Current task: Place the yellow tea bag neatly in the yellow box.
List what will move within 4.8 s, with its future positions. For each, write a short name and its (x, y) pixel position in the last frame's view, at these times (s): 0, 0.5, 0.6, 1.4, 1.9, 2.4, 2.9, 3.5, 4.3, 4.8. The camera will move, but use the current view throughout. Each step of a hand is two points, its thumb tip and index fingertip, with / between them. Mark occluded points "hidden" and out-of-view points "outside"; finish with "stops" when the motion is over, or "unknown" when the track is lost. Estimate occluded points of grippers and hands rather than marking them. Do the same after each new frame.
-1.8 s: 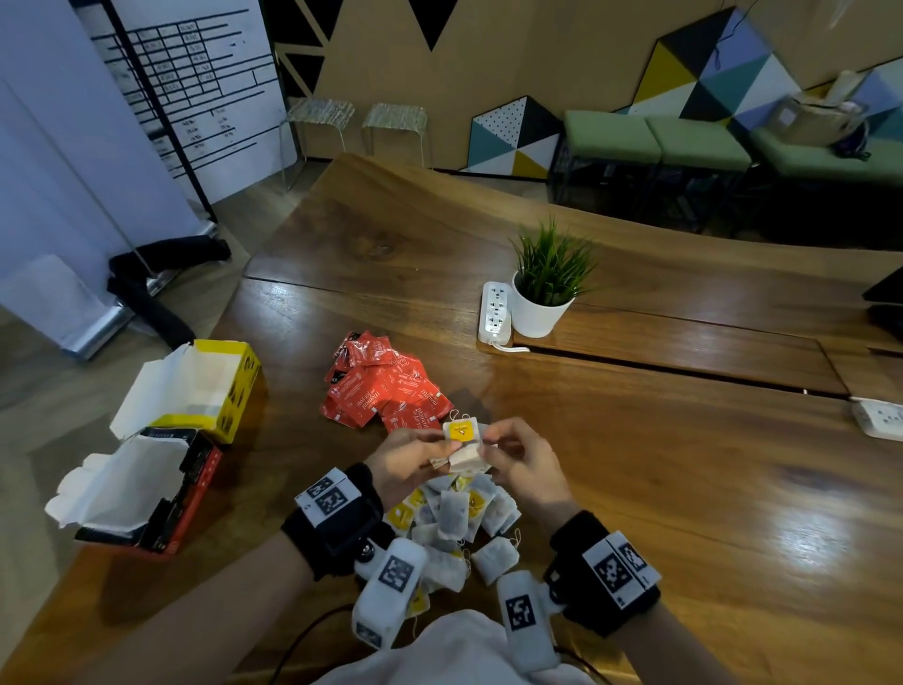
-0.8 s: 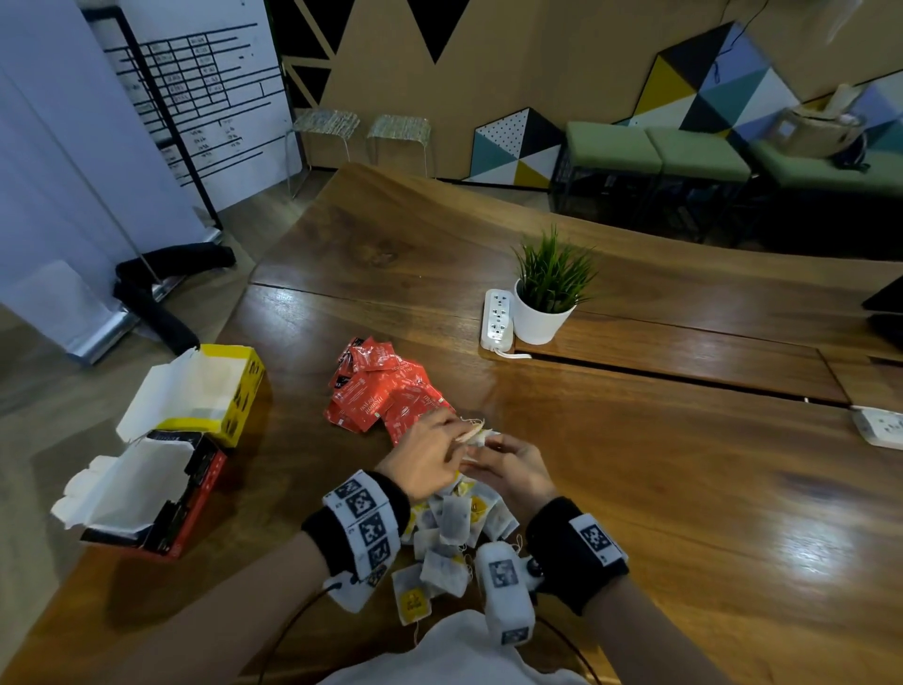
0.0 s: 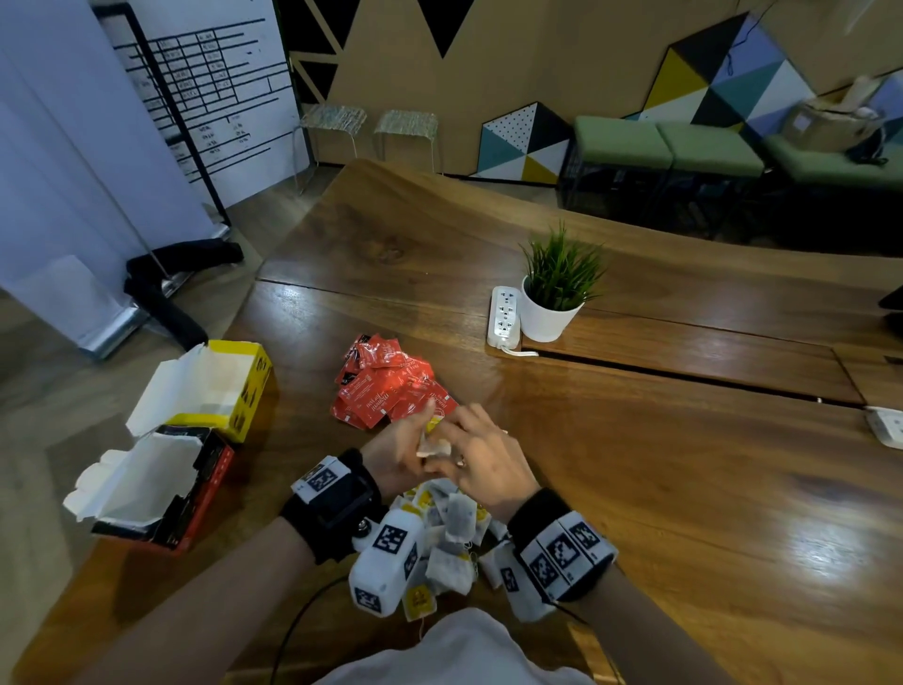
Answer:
stack of yellow-tagged tea bags: (435, 441) (427, 450) (407, 437) (433, 442) (445, 447) (451, 450) (450, 452) (455, 455) stops
left hand: (437, 400)/(470, 430) (436, 421)/(460, 438) (415, 434)/(429, 433) (422, 389)/(478, 420) (425, 390)/(475, 419) (464, 425)/(485, 431) (448, 454)/(480, 453) (443, 405)/(491, 433) (464, 456)/(484, 449) (466, 464)/(484, 450)
right hand: (429, 460)/(434, 440) (441, 447)/(437, 444) (446, 448)/(444, 440) (446, 453)/(445, 451) (466, 413)/(454, 400) (462, 422)/(457, 395) (451, 452)/(451, 432) (450, 445)/(455, 443) (448, 492)/(425, 427) (446, 433)/(445, 413)

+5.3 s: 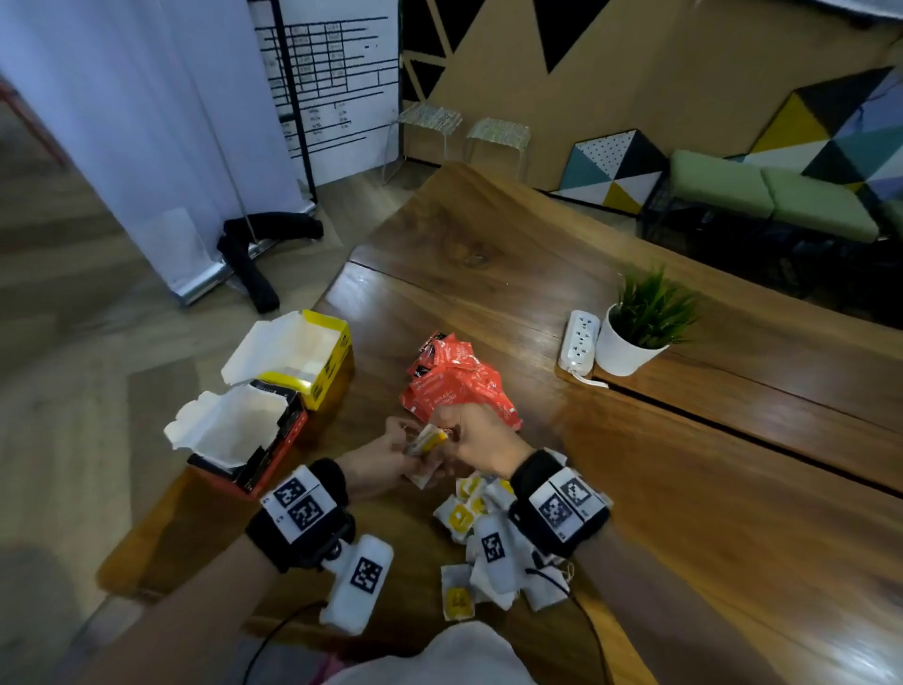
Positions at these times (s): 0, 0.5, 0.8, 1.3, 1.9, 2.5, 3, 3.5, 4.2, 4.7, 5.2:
yellow tea box: (295, 357) (298, 355) (285, 346) (641, 388) (678, 526) (677, 529) (675, 514) (682, 510) (702, 535) stops
stack of yellow-tagged tea bags: (427, 445) (492, 440) (554, 449) (729, 486) (645, 533) (613, 492) (618, 481) (620, 481) (626, 484) (626, 484) hidden
left hand: (432, 466)/(425, 431) (336, 353)/(328, 348) (313, 368)/(320, 354) (566, 404)/(593, 391) (624, 489)/(636, 492) (612, 459)/(633, 447) (609, 457)/(628, 437) (618, 467)/(634, 439) (500, 478)/(512, 482) (548, 499)/(545, 483) (549, 485)/(577, 473)
right hand: (432, 452)/(423, 436) (496, 446)/(492, 435) (558, 459)/(557, 449) (725, 495)/(729, 481) (666, 547)/(646, 524) (627, 503)/(610, 476) (637, 503)/(643, 462) (626, 495)/(629, 477) (558, 530)/(576, 525) (579, 536)/(590, 539) (618, 514)/(619, 496)

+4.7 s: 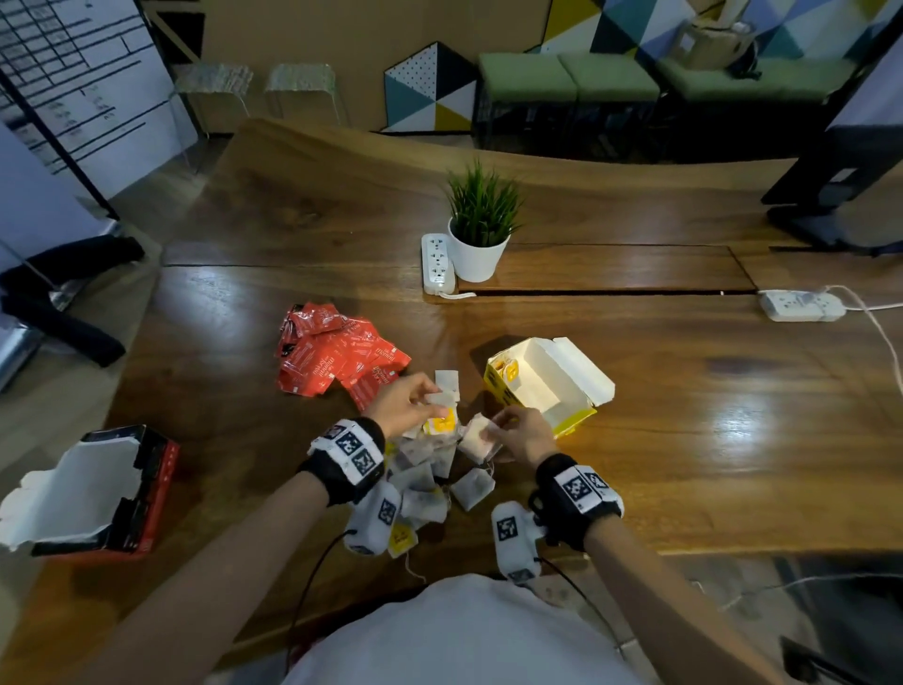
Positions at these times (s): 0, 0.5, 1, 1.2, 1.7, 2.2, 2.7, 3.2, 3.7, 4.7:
stack of yellow-tagged tea bags: (440, 417) (430, 409) (453, 394) (461, 394) (442, 395) (444, 393) (462, 417) (469, 417) (462, 419) (353, 400)
left hand: (445, 412)/(438, 400) (431, 399)/(452, 377) (460, 374)/(476, 375) (463, 374)/(478, 383) (458, 381)/(465, 381) (443, 389)/(461, 369) (451, 397)/(462, 392) (463, 392)/(473, 391) (469, 424)/(446, 355) (343, 361)/(374, 383)
right hand: (483, 431)/(491, 429) (496, 395)/(492, 380) (487, 380)/(468, 370) (471, 377)/(476, 361) (479, 396)/(474, 382) (489, 369)/(486, 328) (465, 402)/(461, 382) (465, 395)/(466, 384) (459, 407)/(452, 389) (417, 516)/(397, 476)

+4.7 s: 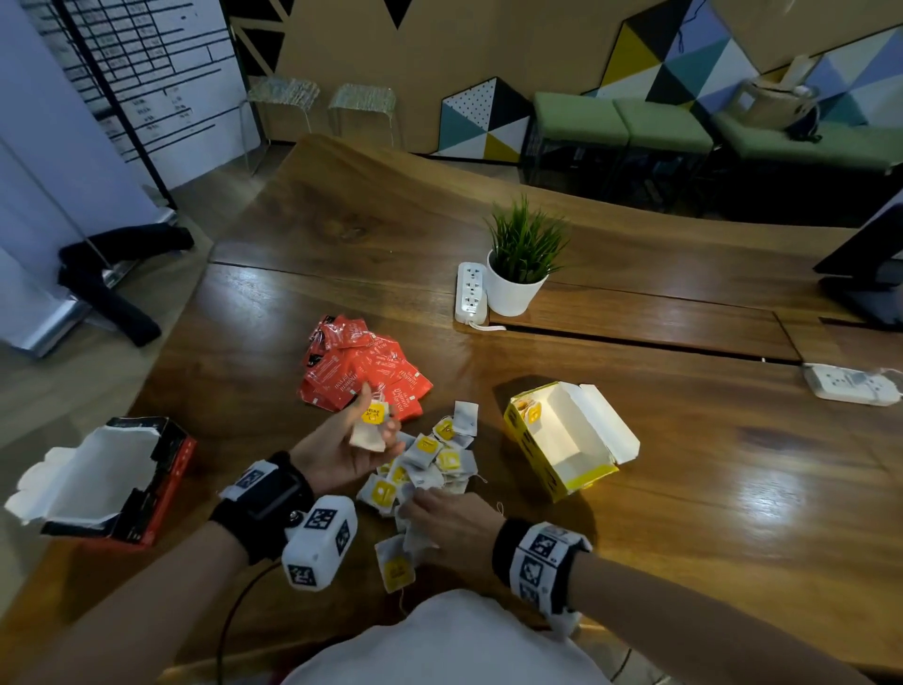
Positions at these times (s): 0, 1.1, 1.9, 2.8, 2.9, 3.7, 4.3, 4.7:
stack of yellow-tagged tea bags: (371, 425) (438, 427) (478, 459) (531, 425) stops
stack of yellow-tagged tea bags: hidden hidden hidden hidden hidden (396, 565) (419, 551) (413, 554)
left hand: (367, 383)/(394, 410) (431, 378)/(474, 416) (507, 498)/(510, 471) (518, 478)/(539, 440) (520, 479)/(539, 439) (389, 537)/(404, 528) (420, 548)/(429, 521) (401, 551)/(427, 518)
right hand: (418, 553)/(404, 507) (448, 433)/(446, 434) (478, 473)/(466, 451) (540, 434)/(526, 420) (541, 436)/(526, 420) (485, 526)/(464, 495) (492, 527)/(485, 516) (484, 502)/(483, 496)

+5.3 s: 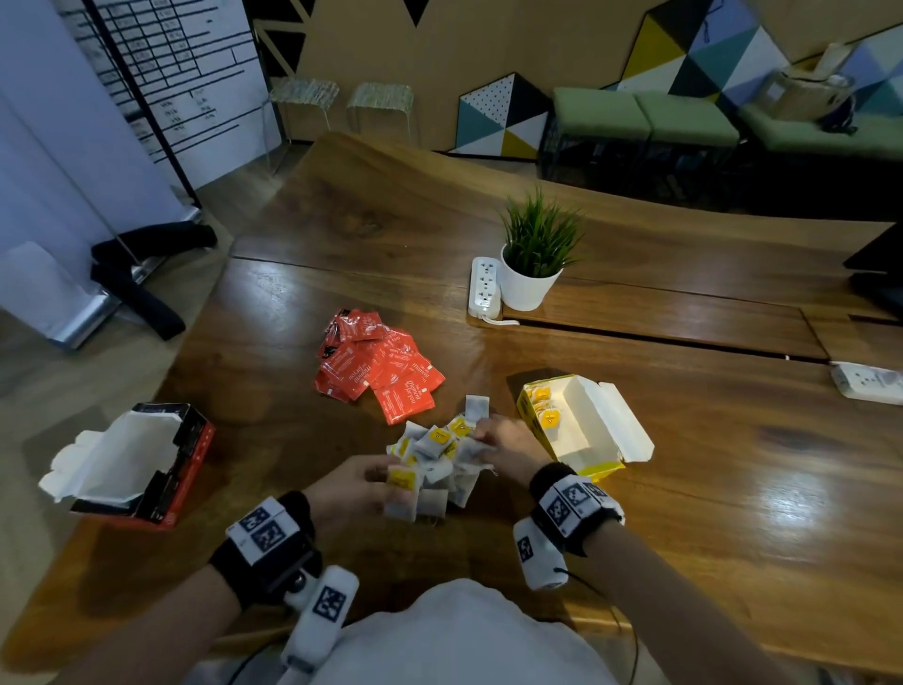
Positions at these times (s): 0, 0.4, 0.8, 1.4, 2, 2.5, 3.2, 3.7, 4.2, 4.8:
stack of yellow-tagged tea bags: (402, 490) (410, 453) (431, 454) (457, 441) (458, 440) (469, 432) (467, 433) (471, 444) (469, 445) (459, 454)
left hand: (419, 500)/(421, 478) (417, 432)/(438, 441) (434, 444)/(448, 446) (454, 426)/(472, 435) (458, 437)/(474, 433) (461, 413)/(483, 418) (468, 421)/(484, 424) (463, 452)/(479, 444) (459, 441)/(482, 436) (454, 462)/(462, 442)
right hand: (472, 450)/(476, 442) (494, 436)/(498, 424) (513, 407)/(499, 383) (482, 437)/(477, 422) (499, 419)/(500, 401) (509, 436)/(463, 396) (472, 423)/(472, 416) (480, 429)/(482, 418) (481, 444)/(482, 426) (495, 416)/(503, 406)

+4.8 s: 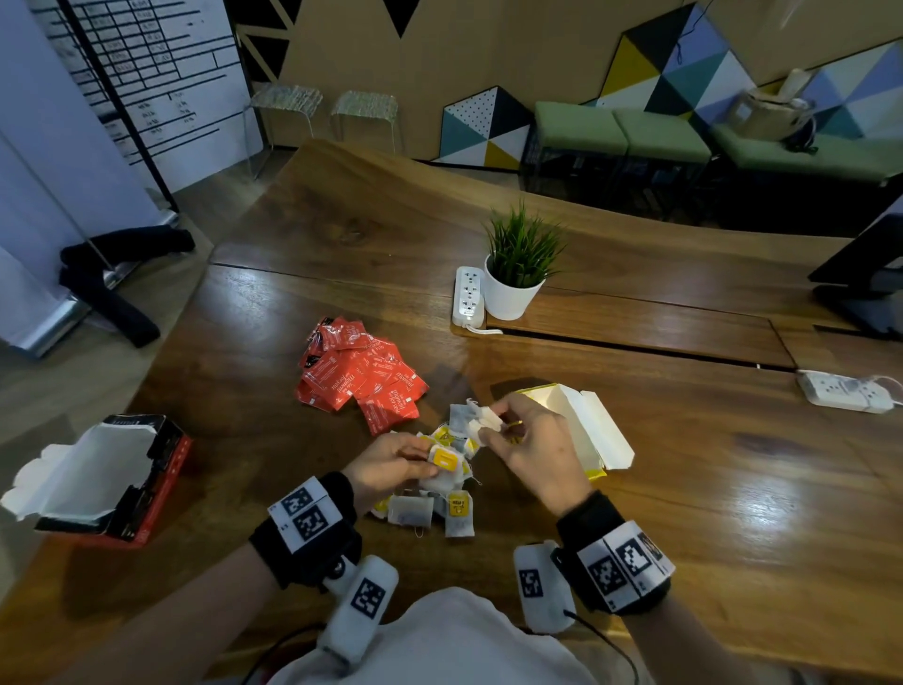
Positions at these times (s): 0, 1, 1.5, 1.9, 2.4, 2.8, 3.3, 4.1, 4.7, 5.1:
stack of yellow-tagged tea bags: (443, 465) (441, 450) (402, 469) (398, 475) (434, 461) (442, 448) (473, 452) (540, 436) (539, 435) (538, 442)
left hand: (439, 473)/(446, 453) (451, 452)/(470, 457) (418, 479)/(430, 483) (421, 483)/(423, 493) (436, 425)/(462, 458) (450, 412)/(476, 442) (478, 471)/(459, 420) (514, 467)/(533, 445) (497, 458)/(507, 424) (359, 442)/(380, 438)
right hand: (480, 426)/(488, 416) (492, 418)/(478, 405) (470, 427)/(449, 433) (479, 445)/(478, 437) (473, 410)/(467, 403) (447, 450)/(438, 445) (465, 464)/(465, 398) (546, 442)/(534, 431) (545, 453)/(546, 418) (553, 463)/(549, 417)

